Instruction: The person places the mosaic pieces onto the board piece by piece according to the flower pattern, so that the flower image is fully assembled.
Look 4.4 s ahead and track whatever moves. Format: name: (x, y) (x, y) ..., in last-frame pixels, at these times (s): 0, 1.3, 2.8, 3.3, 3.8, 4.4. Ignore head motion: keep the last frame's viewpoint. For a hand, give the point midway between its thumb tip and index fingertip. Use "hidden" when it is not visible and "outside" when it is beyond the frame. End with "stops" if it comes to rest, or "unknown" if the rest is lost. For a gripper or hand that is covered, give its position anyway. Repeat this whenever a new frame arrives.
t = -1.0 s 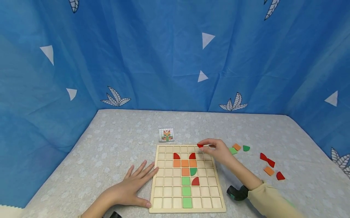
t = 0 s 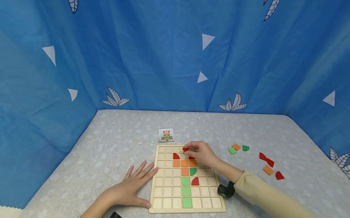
right hand: (183, 153) (181, 157) (226, 137) (265, 142) (272, 157) (270, 163)

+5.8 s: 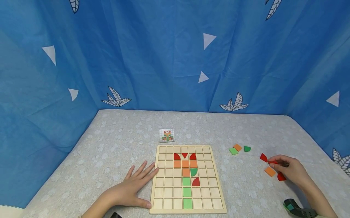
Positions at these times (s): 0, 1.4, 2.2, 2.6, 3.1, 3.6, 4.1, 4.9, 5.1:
red quarter-circle tile: (273, 162) (238, 149) (204, 155) (192, 163) (182, 171) (178, 177) (177, 180) stops
right hand: (271, 165) (236, 151) (201, 156) (188, 162) (180, 173) (176, 177) (174, 180) stops

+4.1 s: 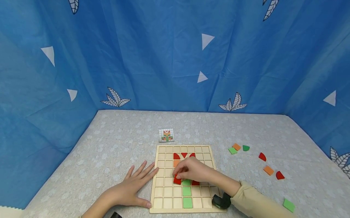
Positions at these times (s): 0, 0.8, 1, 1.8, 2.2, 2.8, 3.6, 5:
orange square tile: (269, 170) (269, 170) (269, 170) (269, 170) (269, 170) (269, 170) (269, 170) (260, 169)
light green square tile: (289, 205) (289, 205) (289, 205) (289, 205) (289, 205) (289, 205) (289, 205) (280, 207)
right hand: (174, 180) (174, 181) (174, 181) (189, 165) (225, 152) (267, 161) (272, 171) (262, 170)

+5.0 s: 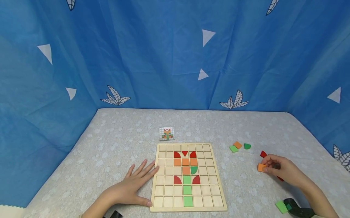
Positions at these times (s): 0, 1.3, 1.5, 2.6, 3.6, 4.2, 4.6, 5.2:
orange square tile: (262, 168) (242, 154) (231, 156) (199, 184) (197, 190) stops
right hand: (263, 168) (245, 153) (234, 156) (201, 185) (198, 191) (197, 190) (214, 179) (270, 183)

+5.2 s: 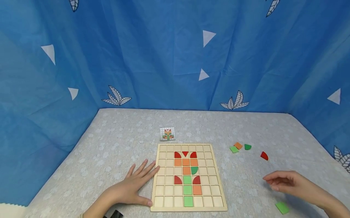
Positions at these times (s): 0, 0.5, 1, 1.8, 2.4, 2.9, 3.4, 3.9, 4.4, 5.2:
light green square tile: (282, 208) (282, 208) (282, 208) (281, 206) (282, 194) (281, 190) (268, 178) (255, 169) (237, 166) (219, 167)
right hand: (270, 184) (281, 199) (277, 204) (283, 207) (282, 199) (281, 194) (270, 177) (257, 168) (239, 165) (218, 165)

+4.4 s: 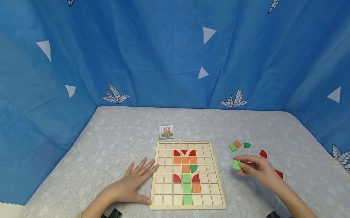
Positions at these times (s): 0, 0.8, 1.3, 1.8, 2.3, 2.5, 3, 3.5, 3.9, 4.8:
light green square tile: (237, 165) (218, 166) (208, 168) (204, 175) stops
right hand: (238, 164) (218, 164) (208, 167) (205, 173) (204, 178) (204, 179) (212, 165) (258, 145) (268, 149) (263, 154)

